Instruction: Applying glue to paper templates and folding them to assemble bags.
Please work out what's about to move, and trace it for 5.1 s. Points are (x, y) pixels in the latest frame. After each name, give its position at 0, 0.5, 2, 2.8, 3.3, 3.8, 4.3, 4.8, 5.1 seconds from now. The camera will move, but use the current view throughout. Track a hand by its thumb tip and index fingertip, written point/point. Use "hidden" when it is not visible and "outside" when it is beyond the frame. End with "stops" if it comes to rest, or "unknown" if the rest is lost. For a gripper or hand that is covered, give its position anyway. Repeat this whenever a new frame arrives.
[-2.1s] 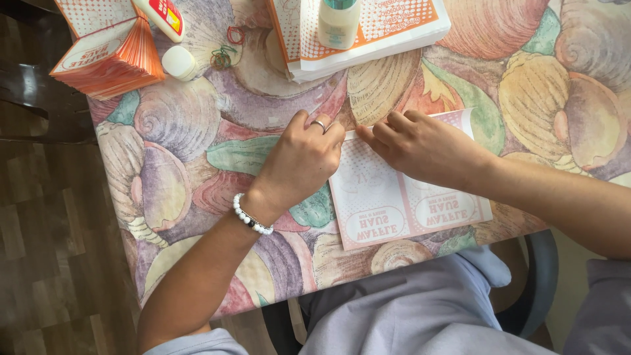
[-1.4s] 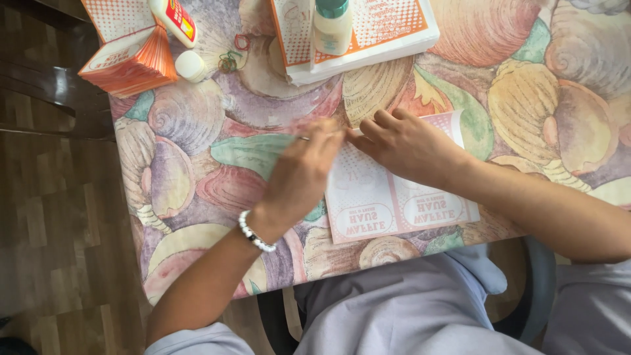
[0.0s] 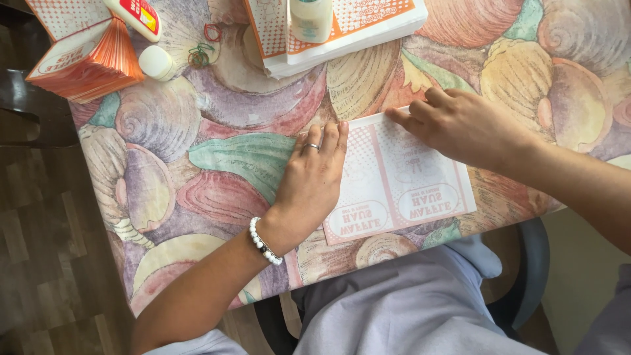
left hand: (328, 160)/(342, 124) (334, 157)/(346, 120) (361, 149)/(383, 113) (365, 144)/(384, 110) (365, 140)/(386, 108) (361, 145)/(379, 110) (356, 143)/(370, 113) (326, 153)/(343, 125) (327, 153)/(343, 123)
right hand: (432, 125)/(389, 108) (426, 122)/(375, 113) (435, 122)/(398, 104) (446, 109)/(429, 102) (443, 112)/(413, 102) (444, 107)/(441, 109) (416, 122)/(405, 120) (441, 118)/(435, 118) (372, 137)/(369, 136)

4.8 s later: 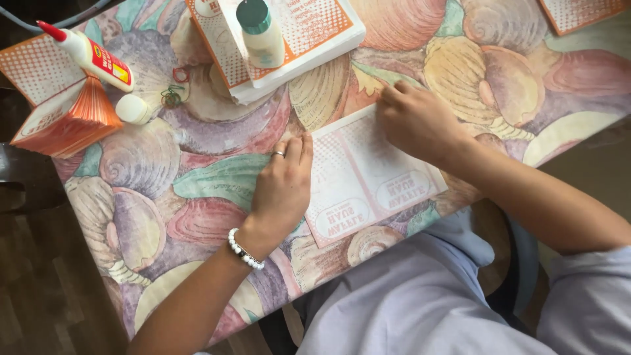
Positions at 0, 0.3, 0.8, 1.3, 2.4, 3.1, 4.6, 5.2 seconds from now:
orange and white Waffle Haus paper bag template: (355, 176) (356, 174) (359, 172) (417, 116) (421, 154) (382, 176) stops
left hand: (296, 164)/(306, 136) (296, 164)/(305, 135) (348, 150)/(338, 112) (367, 114)/(358, 120) (386, 165)/(393, 163) (344, 168)/(332, 135) (344, 167)/(322, 124) (348, 166)/(320, 121)
right hand: (393, 115)/(389, 116) (335, 143)/(334, 143) (396, 107)/(397, 109) (553, 91)/(475, 8) (344, 70)/(349, 75) (330, 114)/(325, 108) (350, 128)/(347, 125) (348, 129)/(352, 125)

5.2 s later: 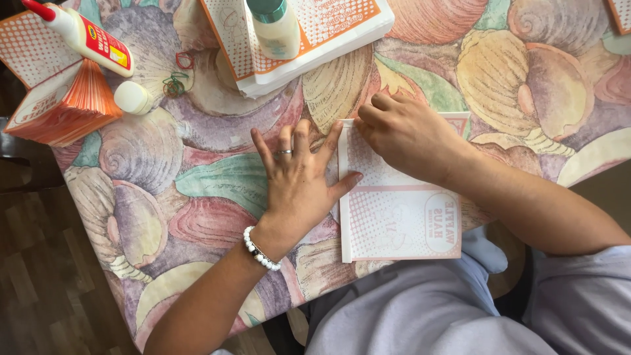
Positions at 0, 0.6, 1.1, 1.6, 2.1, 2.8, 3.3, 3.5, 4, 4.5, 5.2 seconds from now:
left hand: (365, 177)/(336, 124) (364, 179)/(337, 122) (361, 176)/(347, 120) (365, 177)/(347, 113) (360, 179)/(362, 115) (368, 174)/(363, 121) (369, 163)/(368, 117) (369, 163)/(367, 121) stops
right hand: (368, 135)/(372, 130) (369, 129)/(377, 134) (372, 133)/(363, 126) (371, 136)/(358, 122) (420, 118)/(409, 122) (471, 109)/(432, 116) (451, 115)/(450, 125) (460, 119)/(453, 128) (459, 111)/(450, 121) (446, 135)/(444, 137) (450, 137)/(446, 139)

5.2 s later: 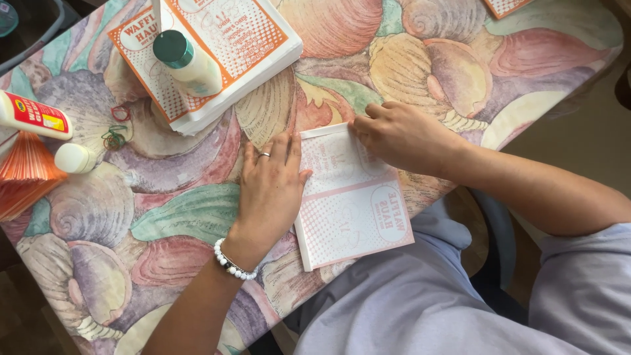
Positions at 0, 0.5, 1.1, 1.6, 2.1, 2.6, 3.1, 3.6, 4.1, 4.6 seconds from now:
left hand: (308, 172)/(296, 137) (309, 172)/(297, 138) (309, 172)/(303, 134) (309, 171)/(311, 133) (300, 164)/(309, 131) (305, 160)/(310, 136) (305, 157)/(318, 130) (313, 156)/(323, 125) (299, 159)/(310, 135) (312, 163)/(310, 134)
right hand: (375, 135)/(373, 136) (376, 135)/(372, 134) (368, 133)/(346, 129) (370, 136)/(359, 134) (370, 131)/(354, 128) (370, 130)/(363, 131) (370, 129)/(355, 130) (408, 101)/(419, 120) (401, 124)/(398, 123) (362, 138)/(362, 138)

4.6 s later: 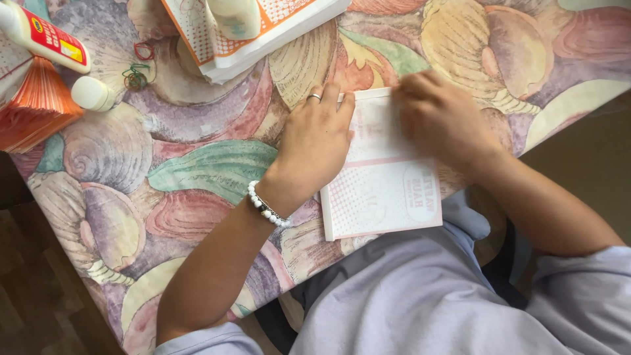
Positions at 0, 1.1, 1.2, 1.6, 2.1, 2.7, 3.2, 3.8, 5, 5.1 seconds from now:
orange and white Waffle Haus paper bag template: (376, 162) (462, 99) (463, 99) (438, 106) (415, 115) (404, 92) (413, 78) (428, 89) (401, 118) (400, 121)
left hand: (346, 131)/(349, 98) (377, 104)/(382, 92) (376, 100)/(382, 91) (358, 87)/(357, 80) (357, 79)/(347, 57) (382, 91)/(329, 38) (360, 77)/(349, 69) (378, 79)/(386, 73) (370, 94)/(367, 92) (379, 95)/(376, 88)
right hand: (403, 110)/(402, 110) (482, 79)/(500, 60) (483, 82)/(502, 60) (462, 109)/(473, 96) (464, 96)/(460, 90) (408, 82)/outside (424, 79)/(452, 20) (423, 103)/(454, 77) (413, 148)/(433, 127) (428, 143)/(433, 120)

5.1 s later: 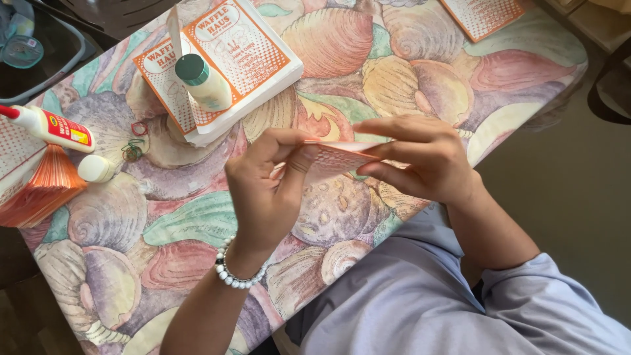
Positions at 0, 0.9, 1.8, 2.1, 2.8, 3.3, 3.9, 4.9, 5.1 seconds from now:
orange and white Waffle Haus paper bag template: (335, 161) (355, 180) (342, 180) (332, 179) (339, 183) (330, 152) (326, 117) (341, 160) (341, 161)
left hand: (312, 145)/(311, 139) (344, 173)/(345, 156) (322, 159)/(325, 151) (313, 154)/(315, 148) (310, 160)/(307, 154) (283, 123)/(285, 115) (285, 128)/(283, 121) (322, 189)/(317, 154) (322, 191)/(317, 155)
right hand: (361, 174)/(364, 156) (369, 162)/(367, 153) (366, 179)/(382, 160) (369, 188)/(377, 167) (394, 159)/(394, 143) (285, 175)/(305, 153) (309, 138)/(303, 140) (343, 199)/(341, 195) (343, 196)/(343, 196)

